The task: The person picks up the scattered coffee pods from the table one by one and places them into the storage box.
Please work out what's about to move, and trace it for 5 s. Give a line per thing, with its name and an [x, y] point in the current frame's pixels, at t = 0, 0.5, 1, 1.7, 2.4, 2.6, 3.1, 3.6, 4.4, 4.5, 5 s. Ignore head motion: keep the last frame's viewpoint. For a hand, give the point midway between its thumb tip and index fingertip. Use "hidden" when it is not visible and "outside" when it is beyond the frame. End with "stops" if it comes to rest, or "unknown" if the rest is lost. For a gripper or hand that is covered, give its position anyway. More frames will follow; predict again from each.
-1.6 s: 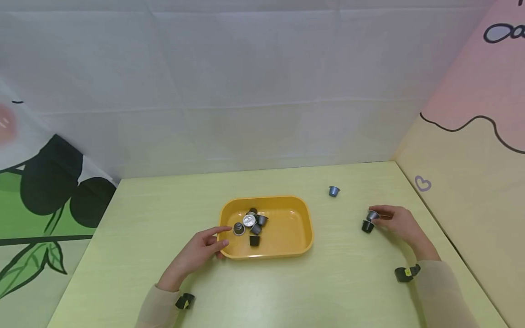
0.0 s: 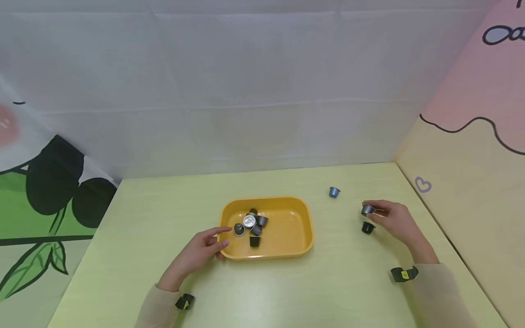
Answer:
gray coffee pod: [367, 210] [345, 212] [321, 213] [284, 195] [270, 184] [268, 187] [260, 204] [249, 220] [237, 252] stops
right hand: [357, 209] [335, 213] [312, 213] [275, 195] [262, 185] [261, 187] [252, 205] [242, 221] [241, 218] [241, 217] [245, 206]

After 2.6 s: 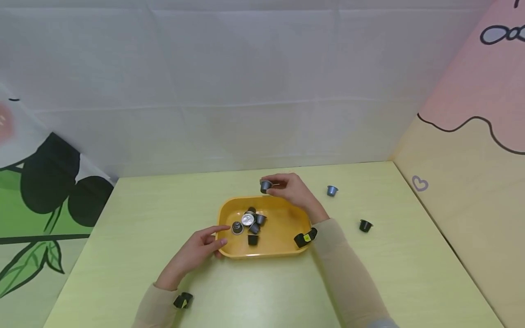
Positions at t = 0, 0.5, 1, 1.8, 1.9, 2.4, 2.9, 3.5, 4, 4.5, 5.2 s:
gray coffee pod: [266, 186] [258, 203] [247, 219] [235, 250] stops
right hand: [259, 186] [250, 203] [240, 220] [239, 217] [239, 216] [243, 205] [269, 192] [314, 195] [348, 203] [361, 217] [357, 225]

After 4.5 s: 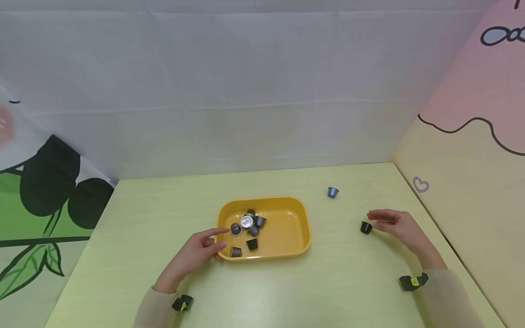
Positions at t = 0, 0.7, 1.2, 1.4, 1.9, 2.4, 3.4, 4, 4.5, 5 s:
black coffee pod: [366, 228] [366, 228] [366, 228] [366, 228] [366, 226] [367, 223] [345, 218] [316, 218] [287, 209] [266, 194]
right hand: [362, 219] [358, 226] [356, 227] [356, 227] [357, 226] [359, 222] [337, 219] [308, 218] [280, 210] [260, 195]

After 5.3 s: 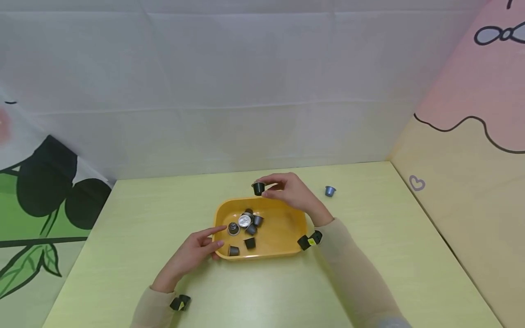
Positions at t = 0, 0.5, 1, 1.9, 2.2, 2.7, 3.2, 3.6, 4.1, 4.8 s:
black coffee pod: [258, 189] [248, 189] [241, 204] [236, 233] [237, 240] stops
right hand: [253, 189] [243, 189] [235, 204] [230, 234] [229, 234] [229, 231] [233, 217] [243, 204] [271, 187] [320, 180]

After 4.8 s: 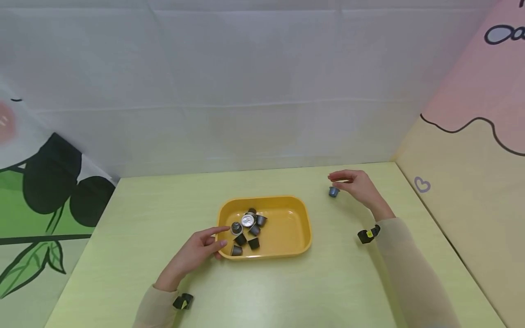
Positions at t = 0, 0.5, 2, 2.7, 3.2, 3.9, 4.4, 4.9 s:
blue coffee pod: [334, 192] [334, 192] [335, 192] [328, 186] [312, 185] [275, 181] [260, 186] [248, 213]
right hand: [323, 180] [326, 187] [325, 192] [319, 187] [303, 186] [266, 181] [253, 186] [240, 214]

